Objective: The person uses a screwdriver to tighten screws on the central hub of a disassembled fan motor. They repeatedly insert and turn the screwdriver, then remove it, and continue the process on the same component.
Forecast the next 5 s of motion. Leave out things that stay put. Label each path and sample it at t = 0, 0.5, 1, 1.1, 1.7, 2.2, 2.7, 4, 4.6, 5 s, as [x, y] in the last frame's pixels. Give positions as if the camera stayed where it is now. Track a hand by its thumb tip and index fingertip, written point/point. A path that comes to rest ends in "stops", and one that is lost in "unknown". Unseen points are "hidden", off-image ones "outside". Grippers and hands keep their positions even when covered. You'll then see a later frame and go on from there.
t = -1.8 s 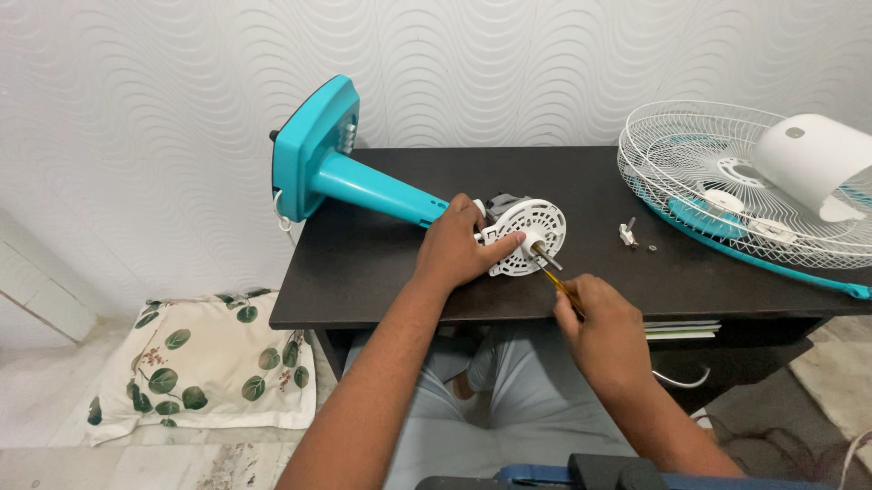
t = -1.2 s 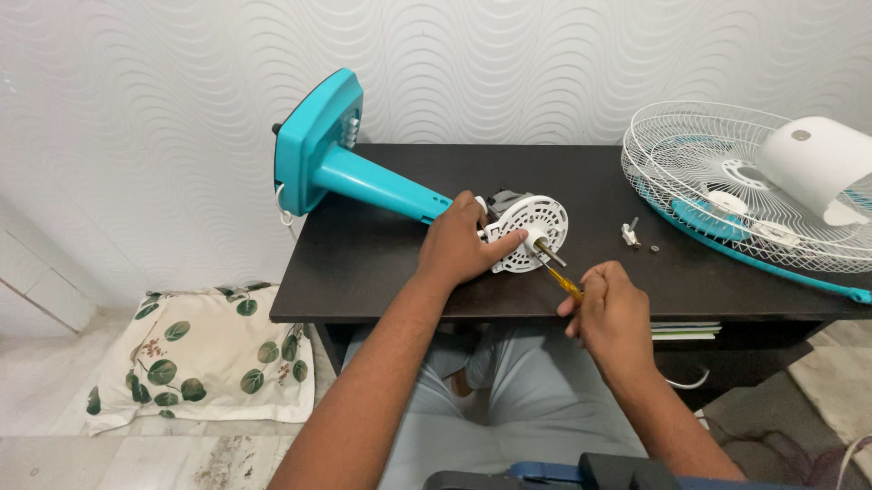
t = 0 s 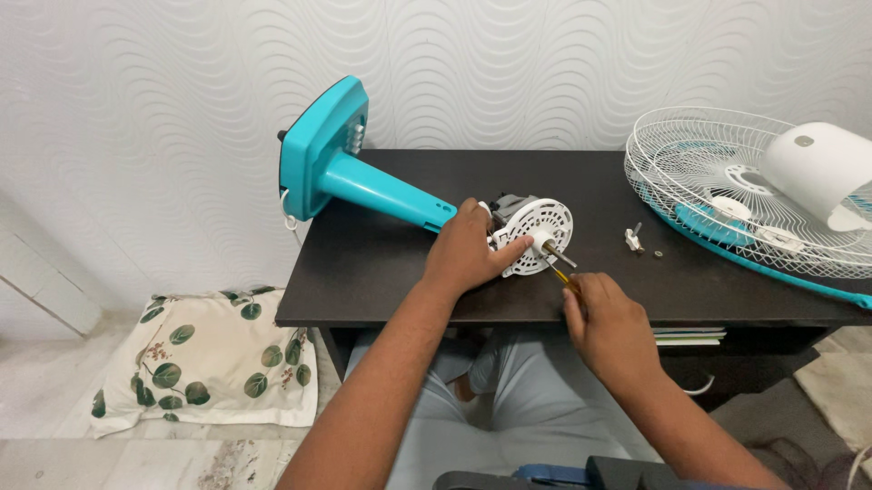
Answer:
left hand: [529, 244]/[488, 232] [528, 241]/[503, 197] [532, 246]/[500, 196] [531, 246]/[500, 197] [526, 242]/[511, 192] stops
right hand: [568, 296]/[577, 286] [572, 283]/[575, 279] [569, 290]/[575, 276] [570, 292]/[574, 275] [570, 278]/[561, 279] [568, 292]/[572, 279] [578, 272]/[573, 278] [562, 291]/[570, 286] [574, 272]/[575, 279] [563, 289]/[571, 281]

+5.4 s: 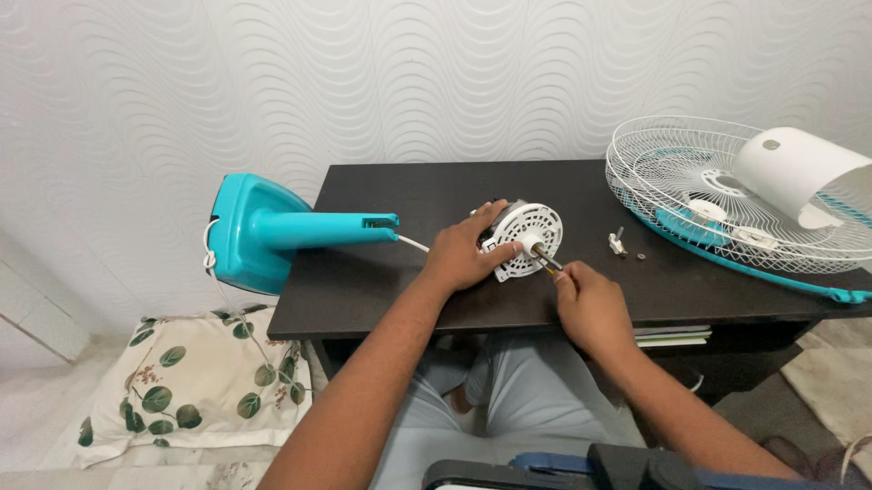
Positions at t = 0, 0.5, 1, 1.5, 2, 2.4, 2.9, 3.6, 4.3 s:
right hand: [562, 276]/[559, 282] [556, 291]/[561, 277] [557, 273]/[543, 279] [552, 299]/[557, 282] [563, 270]/[547, 277] [555, 282]/[555, 272] [554, 281]/[558, 285] [557, 290]/[557, 273] [559, 272]/[541, 278]

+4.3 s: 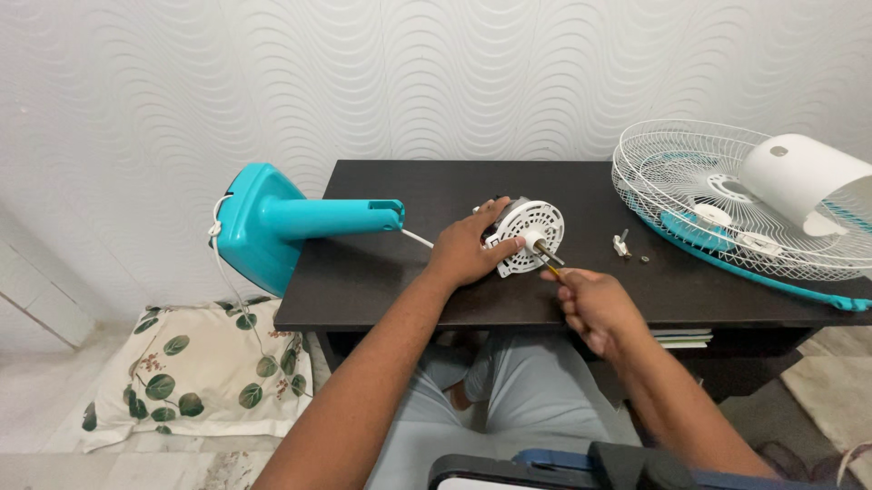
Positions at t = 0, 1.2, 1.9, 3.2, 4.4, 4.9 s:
yellow-handled screwdriver: [556, 274] [552, 269] [609, 231] [546, 238] [558, 243] [559, 246]
teal fan base with stand: [285, 223] [285, 223] [285, 223] [285, 223] [312, 164] [420, 156]
left hand: [521, 243]/[504, 198] [519, 242]/[503, 198] [520, 241]/[506, 196] [363, 248]/[327, 188] [358, 192]/[367, 159] [414, 187]/[418, 168]
right hand: [564, 271]/[546, 277] [562, 272]/[552, 277] [590, 231]/[595, 256] [532, 244]/[545, 197] [544, 250]/[563, 203] [546, 256]/[562, 207]

